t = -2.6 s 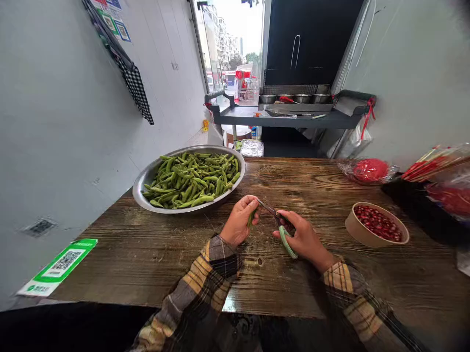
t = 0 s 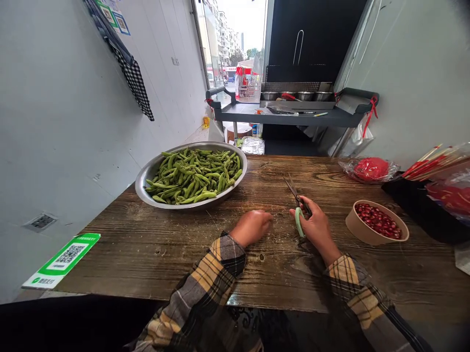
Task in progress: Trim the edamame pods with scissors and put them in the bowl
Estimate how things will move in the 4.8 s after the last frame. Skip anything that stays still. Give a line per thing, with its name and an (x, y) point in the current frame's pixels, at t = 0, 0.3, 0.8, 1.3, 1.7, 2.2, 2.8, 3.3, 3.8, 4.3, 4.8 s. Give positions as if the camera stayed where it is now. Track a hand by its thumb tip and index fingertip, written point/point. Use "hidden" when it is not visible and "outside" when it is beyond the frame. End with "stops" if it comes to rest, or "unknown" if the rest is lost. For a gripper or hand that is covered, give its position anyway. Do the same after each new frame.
green-handled scissors: (299, 206) (295, 210) (295, 209) (305, 209) (304, 220) (304, 225) (304, 225) (304, 225) (307, 228) (340, 219) (349, 228)
paper bowl of red beans: (377, 223) (377, 223) (377, 223) (377, 223) (377, 223) (377, 223) (416, 216) (418, 221) stops
left hand: (269, 224)/(275, 226) (270, 224)/(272, 225) (254, 205)/(257, 210) (254, 200)/(253, 204) (255, 201)/(253, 205) (256, 200)/(254, 202) (253, 200)/(252, 204) (252, 202)/(254, 207) (253, 204)/(255, 209) (253, 204)/(258, 208) (249, 202)/(256, 204)
right hand: (292, 209)/(297, 198) (289, 212)/(292, 201) (289, 212)/(292, 200) (307, 221)/(307, 203) (307, 232)/(302, 212) (321, 227)/(321, 204) (363, 211)/(369, 202) (325, 224)/(325, 207) (314, 237)/(308, 220) (344, 226)/(340, 215) (292, 218)/(295, 202)

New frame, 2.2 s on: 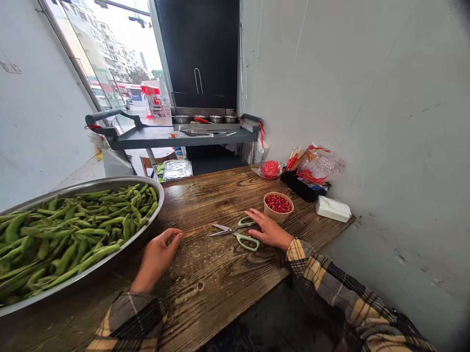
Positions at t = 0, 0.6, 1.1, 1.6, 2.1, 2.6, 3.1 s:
green-handled scissors: (238, 233) (238, 233) (238, 233) (241, 237) (263, 218) (266, 223) (266, 223)
paper bowl of red beans: (278, 206) (299, 197) stops
right hand: (250, 232)/(245, 212) (276, 205)/(277, 196) (253, 227)/(251, 213) (249, 242)/(241, 230) (267, 222)/(264, 214) (228, 235)/(228, 218) (196, 249)/(188, 239)

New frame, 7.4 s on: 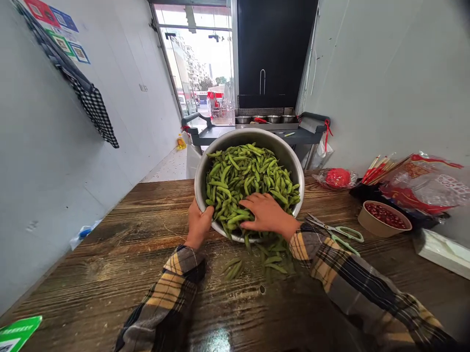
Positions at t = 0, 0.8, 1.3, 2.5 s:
large steel bowl: (250, 184) (243, 185) (249, 184) (261, 182)
heap of edamame pods: (251, 189) (253, 208) (257, 215) (268, 219)
left hand: (212, 208)/(211, 202) (208, 208)/(208, 201) (211, 206)/(211, 206) (219, 200)/(217, 199)
right hand: (241, 226)/(238, 202) (277, 201)/(272, 187) (265, 192)/(271, 173) (302, 189)/(304, 192)

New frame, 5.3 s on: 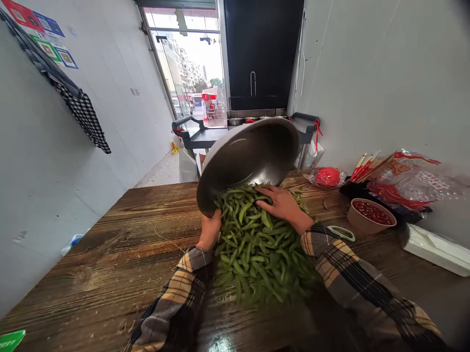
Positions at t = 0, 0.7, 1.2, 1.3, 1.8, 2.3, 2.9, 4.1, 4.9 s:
green-handled scissors: (340, 233) (340, 233) (340, 233) (340, 233) (340, 233) (340, 233) (340, 233) (325, 234) (360, 264)
large steel bowl: (248, 165) (237, 162) (182, 159) (162, 167) (104, 229) (118, 224) stops
heap of edamame pods: (261, 242) (268, 216) stops
left hand: (220, 208)/(218, 201) (188, 211)/(178, 200) (156, 222)/(148, 216) (153, 230)/(147, 224) (132, 260)/(128, 257) (109, 257)/(118, 262) (240, 306)/(229, 251) (215, 240)/(213, 226) (210, 249)/(209, 245)

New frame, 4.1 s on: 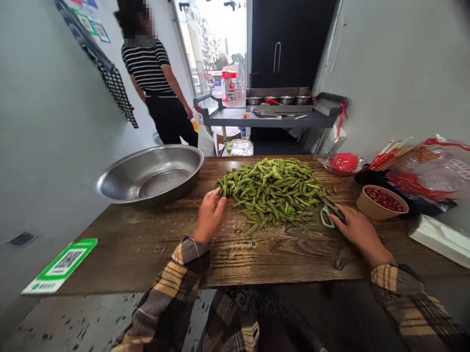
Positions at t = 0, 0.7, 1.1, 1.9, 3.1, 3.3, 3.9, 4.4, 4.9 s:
green-handled scissors: (328, 209) (357, 239) (331, 228) (252, 199) (239, 209) (241, 209) (248, 205) (240, 208) (242, 208)
left hand: (225, 200)/(224, 190) (221, 209)/(220, 207) (223, 211)/(223, 209) (235, 196)/(234, 198) (231, 200)/(233, 204) (231, 200)/(232, 205) (224, 197)/(222, 197) stops
right hand: (331, 214)/(333, 204) (362, 244)/(362, 238) (329, 231)/(315, 220) (249, 209)/(247, 194) (240, 226)/(237, 205) (241, 222)/(238, 205) (244, 212)/(244, 200) (240, 220)/(239, 201) (241, 218)/(240, 202)

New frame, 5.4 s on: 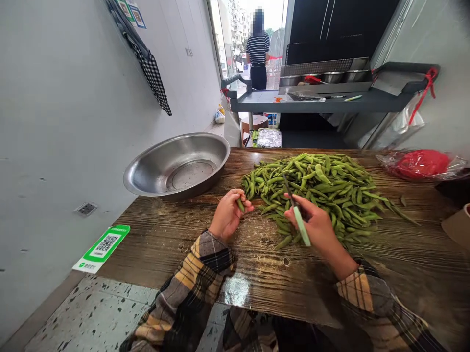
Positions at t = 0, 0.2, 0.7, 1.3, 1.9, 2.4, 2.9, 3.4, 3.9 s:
green-handled scissors: (296, 209) (302, 201) (296, 204) (289, 216) (283, 219) (279, 221) (277, 220) (278, 218) (281, 219)
green edamame pod: hidden hidden hidden (258, 196) (254, 197) (254, 201) (256, 207) (253, 204) (254, 194)
left hand: (246, 196)/(246, 195) (264, 207)/(264, 205) (263, 207)/(262, 209) (262, 203)/(266, 196) (260, 200)/(262, 196) (263, 202)/(258, 203) (270, 210)/(269, 208) (266, 207)/(267, 207) (252, 196)/(250, 195)
right hand: (284, 213)/(284, 196) (290, 206)/(288, 193) (286, 209)/(285, 196) (280, 218)/(280, 203) (277, 224)/(277, 207) (274, 229)/(273, 208) (273, 233)/(271, 208) (274, 227)/(272, 209) (274, 226)/(274, 207)

